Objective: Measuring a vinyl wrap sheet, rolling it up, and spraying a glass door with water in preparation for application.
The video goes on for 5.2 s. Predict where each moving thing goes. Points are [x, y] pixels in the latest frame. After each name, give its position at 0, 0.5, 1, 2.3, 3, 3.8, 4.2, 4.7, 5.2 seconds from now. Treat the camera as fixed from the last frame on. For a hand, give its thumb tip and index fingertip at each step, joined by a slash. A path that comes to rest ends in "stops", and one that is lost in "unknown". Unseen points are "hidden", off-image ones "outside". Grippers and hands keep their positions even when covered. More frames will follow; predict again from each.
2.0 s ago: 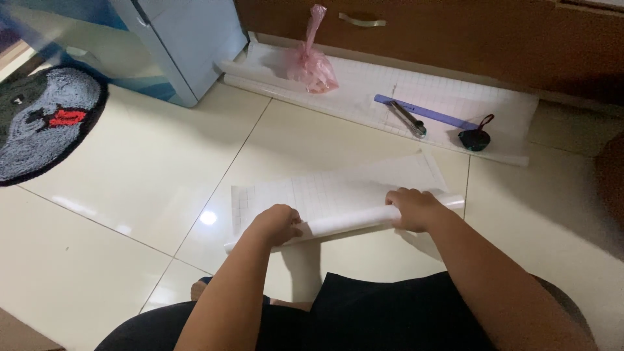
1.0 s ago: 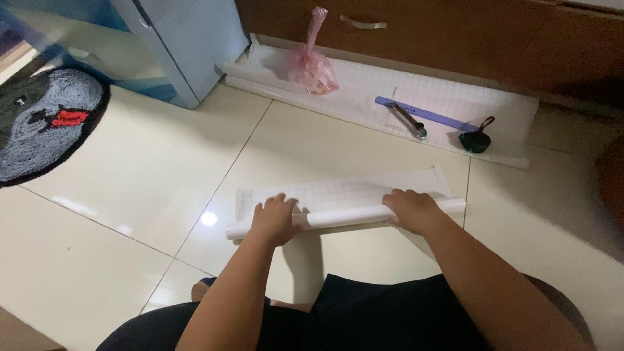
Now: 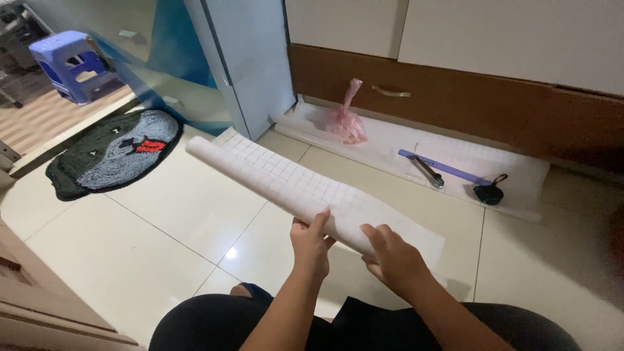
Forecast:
white vinyl wrap roll with grid backing: [312, 203] [305, 204] [314, 177] [295, 195] [299, 207] [286, 195] [282, 196] [283, 194] [282, 202]
left hand: [327, 211]/[316, 205] [316, 198]/[306, 196] [348, 197]/[347, 185] [299, 189]/[293, 189] [292, 189]/[287, 198] [306, 184]/[302, 189] [302, 184]/[296, 191] [304, 187]/[299, 190] [293, 187]/[290, 195]
right hand: [368, 261]/[365, 231] [377, 272]/[371, 247] [347, 218]/[340, 187] [386, 239]/[387, 212] [377, 247]/[377, 216] [378, 256]/[378, 215] [375, 264]/[385, 250] [392, 268]/[384, 236] [389, 262]/[385, 243]

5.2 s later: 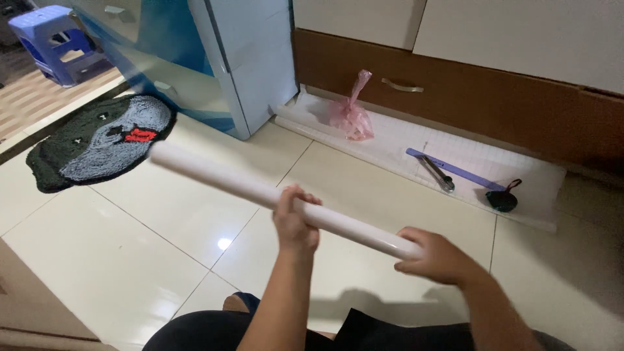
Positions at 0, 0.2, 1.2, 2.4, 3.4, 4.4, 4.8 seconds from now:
white vinyl wrap roll with grid backing: [287, 202] [276, 207] [265, 207] [346, 161] [318, 34] [305, 5] [305, 32]
left hand: [299, 187]/[296, 195] [258, 187]/[261, 197] [266, 187]/[266, 193] [331, 157]/[333, 164] [318, 16]/[323, 28] outside [271, 22]/[281, 45]
right hand: [399, 269]/[394, 249] [501, 200]/[480, 199] [441, 222]/[433, 223] [438, 156]/[431, 166] [455, 34]/[446, 45] [448, 4]/outside [520, 12]/[515, 9]

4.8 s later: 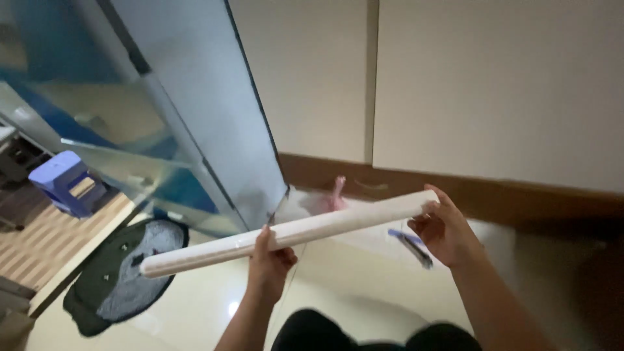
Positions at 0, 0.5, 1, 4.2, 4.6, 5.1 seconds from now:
white vinyl wrap roll with grid backing: [293, 233] [274, 252] [231, 224] outside outside outside
left hand: [268, 230]/[277, 238] [258, 243]/[266, 251] [275, 219]/[265, 227] outside outside outside
right hand: [426, 203]/[425, 192] [409, 232]/[411, 221] [372, 216]/[374, 200] outside outside outside

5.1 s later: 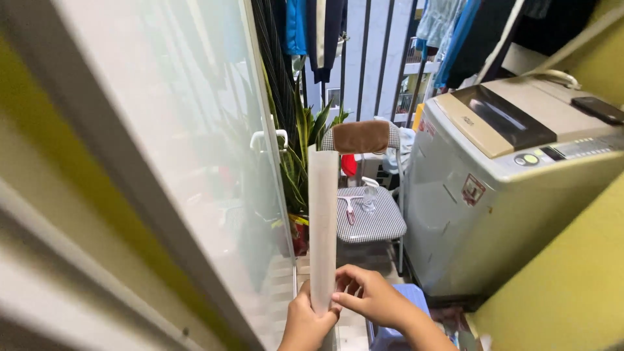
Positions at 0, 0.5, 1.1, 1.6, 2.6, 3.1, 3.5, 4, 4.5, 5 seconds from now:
white vinyl wrap roll with grid backing: [323, 273] [355, 203] [358, 176] [357, 174] [388, 168] [360, 189] [347, 173] [336, 167] [332, 180] [321, 213]
left hand: [338, 307]/[328, 286] [372, 225]/[358, 220] [369, 193]/[362, 188] [371, 186]/[358, 184] [401, 169]/[389, 174] [382, 194]/[365, 196] [361, 186]/[349, 181] [346, 182]/[338, 183] [350, 196]/[339, 189] [341, 229]/[334, 229]
right hand: [334, 298]/[329, 284] [368, 214]/[361, 209] [367, 185]/[360, 181] [371, 179]/[363, 175] [400, 167]/[389, 167] [396, 181]/[384, 179] [351, 169]/[343, 169] [340, 176]/[332, 170] [334, 193]/[323, 179] [309, 208]/[308, 199]

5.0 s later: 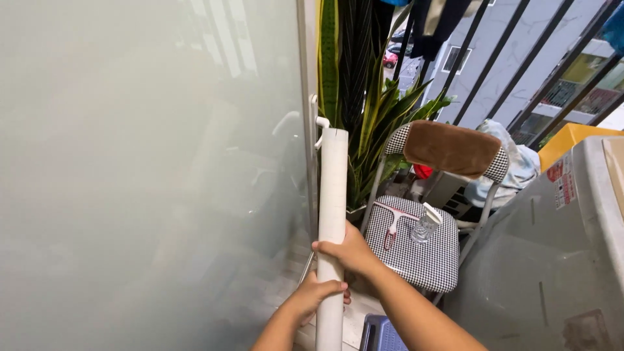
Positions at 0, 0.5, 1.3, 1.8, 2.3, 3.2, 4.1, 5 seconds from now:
white vinyl wrap roll with grid backing: [331, 255] [329, 273] [310, 296] [312, 303] [308, 281] [323, 260] [340, 229] [349, 215]
left hand: [347, 289]/[342, 279] [342, 314]/[338, 310] outside/[303, 343] outside/[294, 343] [317, 321]/[310, 318] [328, 295]/[317, 283] [325, 284]/[321, 279] [344, 215]/[331, 218]
right hand: [313, 248]/[324, 228] [310, 268]/[323, 250] [398, 184]/[401, 162] [406, 166]/[388, 172] [299, 244]/[315, 233] [334, 195]/[340, 198] [352, 175]/[354, 173] [369, 175]/[366, 179]

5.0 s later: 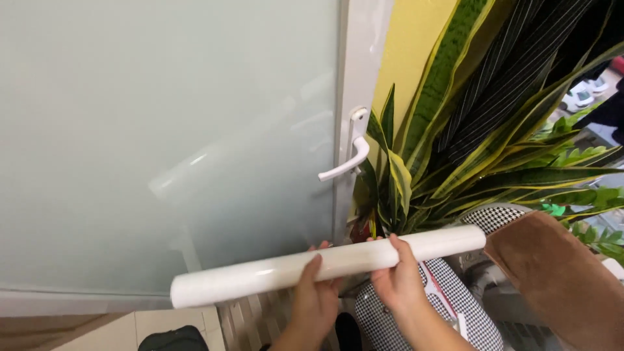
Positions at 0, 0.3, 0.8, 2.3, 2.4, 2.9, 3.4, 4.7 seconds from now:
white vinyl wrap roll with grid backing: [330, 263] [328, 274] [260, 258] [201, 251] [205, 248] [248, 238] [339, 224] [387, 237]
left hand: [319, 261]/[313, 250] [318, 266]/[309, 261] [301, 261]/[287, 226] [167, 245]/[208, 204] [175, 245]/[217, 202] [194, 253]/[242, 199] [354, 223]/[343, 197] [353, 320]/[356, 287]
right hand: [391, 236]/[387, 237] [400, 246]/[400, 247] [420, 228]/[421, 206] [374, 333]/[357, 317] [337, 306]/[343, 276] [372, 223]/[357, 204] [347, 246]/[348, 188] [449, 141]/[462, 126]

